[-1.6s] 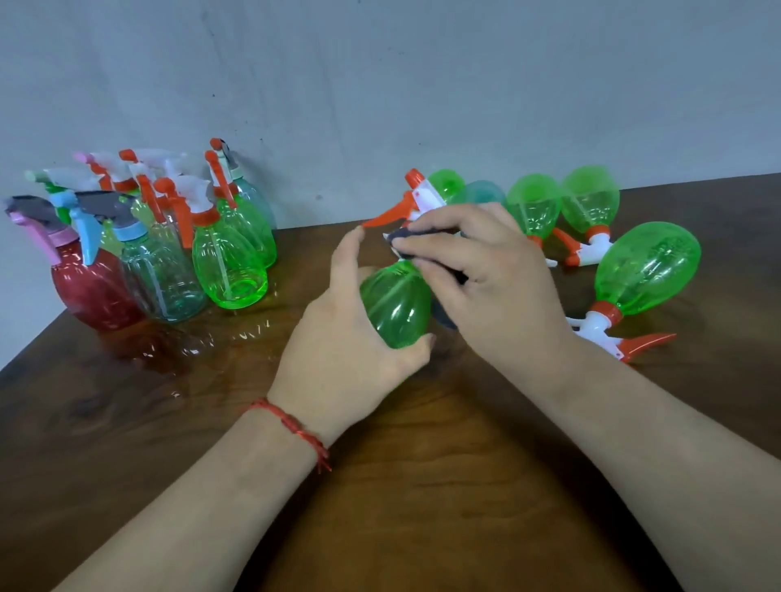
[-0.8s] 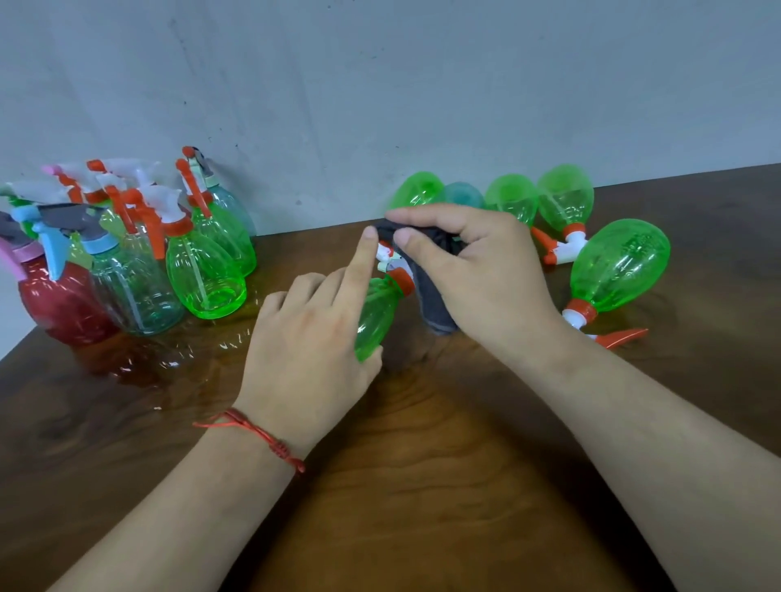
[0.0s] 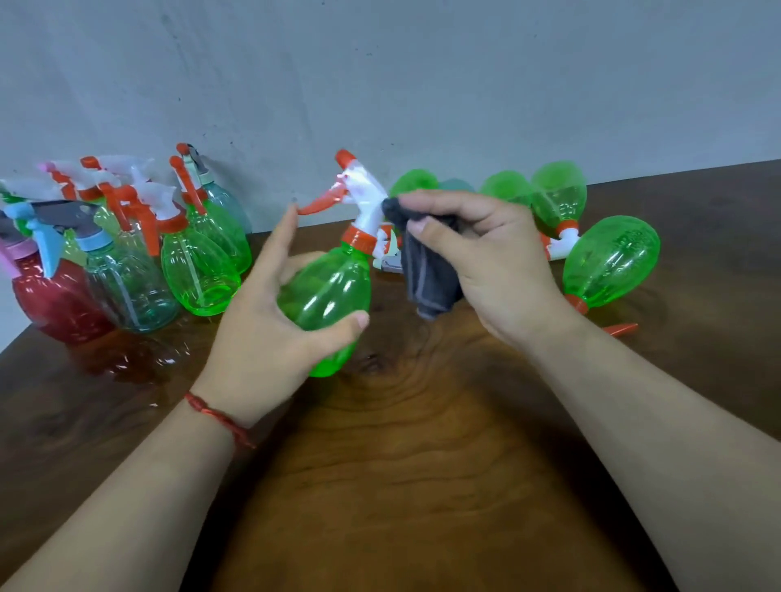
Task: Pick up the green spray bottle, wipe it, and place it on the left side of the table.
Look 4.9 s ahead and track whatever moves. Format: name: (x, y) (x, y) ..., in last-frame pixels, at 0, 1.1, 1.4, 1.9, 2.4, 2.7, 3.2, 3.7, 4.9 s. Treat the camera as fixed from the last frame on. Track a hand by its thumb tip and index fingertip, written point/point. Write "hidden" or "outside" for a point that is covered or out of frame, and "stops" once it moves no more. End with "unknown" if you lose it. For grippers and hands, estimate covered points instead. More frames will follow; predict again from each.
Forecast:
green spray bottle with white and orange sprayer: (332, 287) (331, 283) (334, 294) (371, 312) (360, 302) (350, 300) (332, 292) (309, 281) (52, 317)
dark grey cloth: (428, 262) (394, 298) (392, 308) (444, 244) (441, 251) (422, 266) (431, 293) (397, 355) (137, 410)
left hand: (370, 326)/(302, 206) (367, 283)/(332, 251) (329, 274)/(298, 215) (387, 318)/(378, 244) (381, 301)/(365, 232) (354, 295)/(352, 230) (324, 283)/(334, 224) (293, 246)/(299, 218) (63, 314)/(3, 287)
right hand: (417, 225)/(410, 203) (385, 259)/(380, 238) (373, 270)/(367, 246) (444, 201)/(437, 178) (437, 215)/(433, 198) (428, 224)/(419, 210) (422, 245)/(407, 232) (381, 309)/(356, 273) (103, 360)/(64, 304)

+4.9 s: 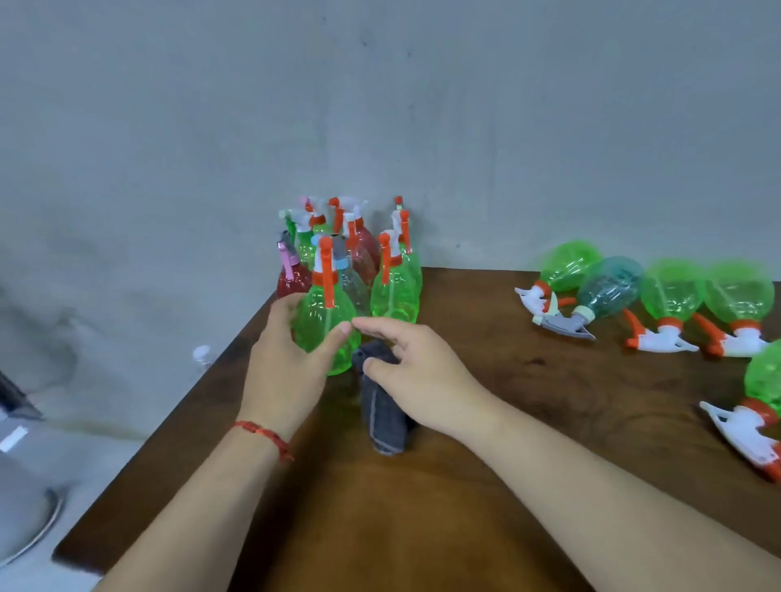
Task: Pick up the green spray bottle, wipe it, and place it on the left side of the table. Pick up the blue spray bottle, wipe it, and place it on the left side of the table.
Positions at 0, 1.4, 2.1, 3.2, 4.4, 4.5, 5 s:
green spray bottle with white and orange sprayer: (325, 317) (329, 333) stops
blue-green spray bottle with grey sprayer: (607, 289) (607, 289) (596, 303) (538, 380) (567, 377) (567, 377) (537, 355)
dark grey cloth: (383, 400) (631, 344) (669, 340) (662, 355) (637, 381) (636, 381) (591, 373)
left hand: (349, 321)/(310, 293) (627, 336)/(617, 325) (609, 356)/(566, 355) (577, 412)/(535, 343) (602, 435)/(588, 322) (601, 434)/(591, 323) (575, 416)/(558, 313)
right hand: (369, 359)/(351, 315) (633, 348)/(642, 300) (671, 329)/(690, 294) (660, 342)/(676, 304) (634, 359)/(614, 322) (628, 355)/(612, 321) (610, 377)/(575, 363)

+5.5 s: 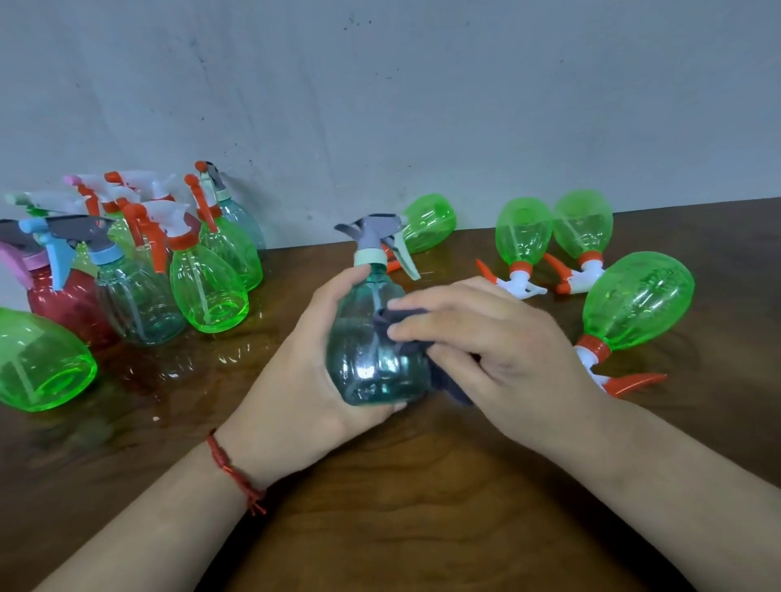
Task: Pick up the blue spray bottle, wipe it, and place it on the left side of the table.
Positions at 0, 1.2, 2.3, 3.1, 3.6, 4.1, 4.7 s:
blue-green spray bottle with grey sprayer: (372, 334) (396, 352) (401, 348) (398, 336) (359, 318) (410, 337) (338, 313)
dark grey cloth: (430, 354) (454, 336) (454, 330) (460, 333) (428, 343) (454, 311) (388, 328)
left hand: (409, 407)/(373, 271) (431, 429)/(394, 287) (433, 425)/(391, 283) (424, 415)/(383, 278) (411, 374)/(341, 265) (436, 418)/(384, 277) (401, 366)/(334, 263)
right hand: (439, 331)/(398, 322) (437, 305)/(413, 291) (449, 300)/(416, 285) (452, 297)/(422, 275) (434, 322)/(392, 309) (451, 294)/(425, 267) (423, 346)/(380, 341)

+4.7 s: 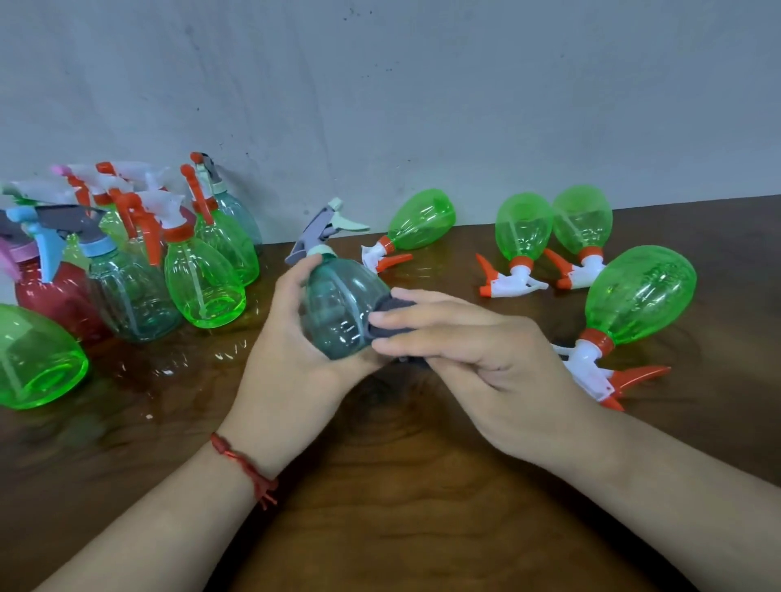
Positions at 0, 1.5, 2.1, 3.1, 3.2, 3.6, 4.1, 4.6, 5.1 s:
blue-green spray bottle with grey sprayer: (342, 305) (415, 334) (352, 316) (346, 310) (350, 311) (406, 344) (348, 314) (403, 339) (377, 326)
dark grey cloth: (393, 320) (452, 281) (406, 349) (403, 364) (422, 366) (468, 321) (408, 378) (470, 331) (451, 350)
left hand: (406, 359)/(337, 254) (444, 417)/(400, 271) (409, 375)/(348, 259) (402, 373)/(335, 253) (406, 372)/(341, 255) (429, 426)/(403, 281) (398, 375)/(339, 256) (430, 420)/(392, 278) (422, 395)/(365, 262)
right hand: (429, 338)/(386, 333) (460, 291)/(445, 262) (427, 337)/(392, 336) (426, 343)/(388, 345) (428, 337)/(393, 336) (458, 298)/(442, 272) (425, 354)/(386, 358) (455, 296)/(441, 268) (447, 323)/(414, 311)

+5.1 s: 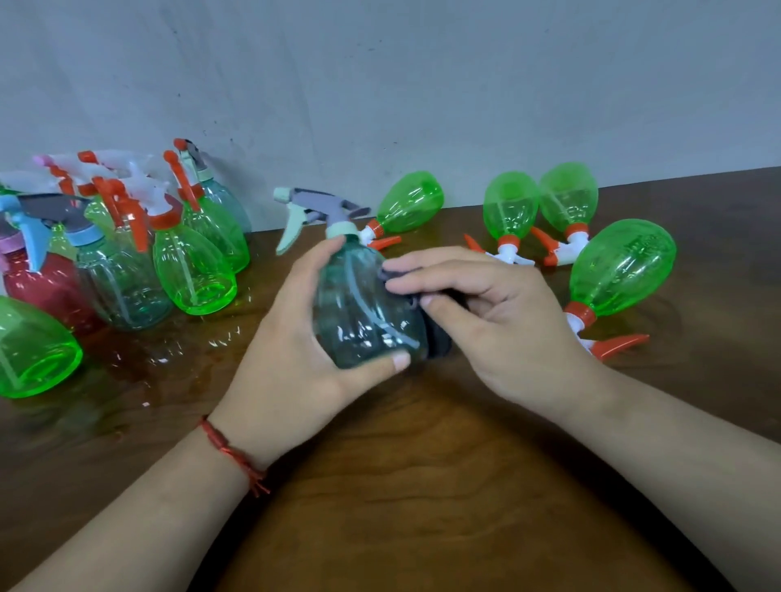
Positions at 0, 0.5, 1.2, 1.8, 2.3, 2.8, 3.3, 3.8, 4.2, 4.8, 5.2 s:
blue-green spray bottle with grey sprayer: (362, 303) (391, 325) (334, 294) (385, 320) (372, 318) (385, 311) (356, 304) (386, 319) (394, 322) (337, 284) (407, 324)
dark grey cloth: (434, 323) (451, 312) (411, 340) (451, 308) (433, 326) (450, 298) (428, 332) (452, 310) (438, 265) (406, 329) (451, 279)
left hand: (407, 368)/(349, 241) (422, 401)/(386, 261) (391, 339)/(321, 237) (413, 389)/(381, 258) (411, 378)/(366, 253) (424, 379)/(376, 254) (403, 358)/(348, 241) (426, 383)/(378, 252) (420, 401)/(390, 257) (391, 334)/(324, 232) (436, 398)/(399, 266)
right hand: (431, 298)/(397, 286) (440, 278)/(412, 260) (416, 312)/(383, 309) (437, 279)/(414, 255) (428, 306)/(391, 299) (436, 276)/(417, 242) (427, 305)/(392, 295) (437, 277)/(410, 256) (438, 272)/(431, 217) (423, 308)/(385, 294) (452, 270)/(423, 246)

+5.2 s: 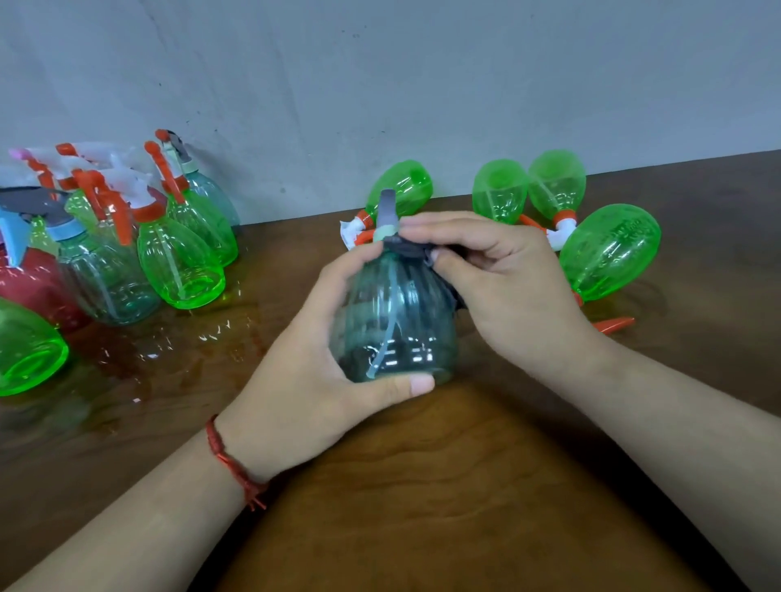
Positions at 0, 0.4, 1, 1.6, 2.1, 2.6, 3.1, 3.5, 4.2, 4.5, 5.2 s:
blue-green spray bottle with grey sprayer: (393, 311) (384, 316) (386, 301) (321, 285) (384, 318) (328, 277) (382, 314) (328, 274) (324, 291) (332, 275) (322, 281)
dark grey cloth: (437, 266) (421, 274) (432, 261) (391, 324) (421, 280) (400, 315) (413, 268) (397, 311) (365, 305) (390, 329) (400, 307)
left hand: (423, 384)/(385, 253) (419, 386)/(380, 252) (412, 370)/(370, 246) (380, 335)/(311, 232) (419, 382)/(383, 259) (385, 323)/(313, 228) (408, 382)/(368, 254) (374, 306)/(306, 226) (338, 272)/(311, 242) (290, 246)/(321, 247) (322, 267)/(279, 238)
right hand: (439, 257)/(409, 233) (428, 267)/(401, 245) (428, 252)/(409, 226) (407, 303)/(372, 296) (426, 273)/(397, 257) (414, 288)/(381, 272) (424, 264)/(392, 239) (410, 281)/(385, 251) (387, 305)/(344, 314) (391, 298)/(405, 270) (395, 280)/(399, 257)

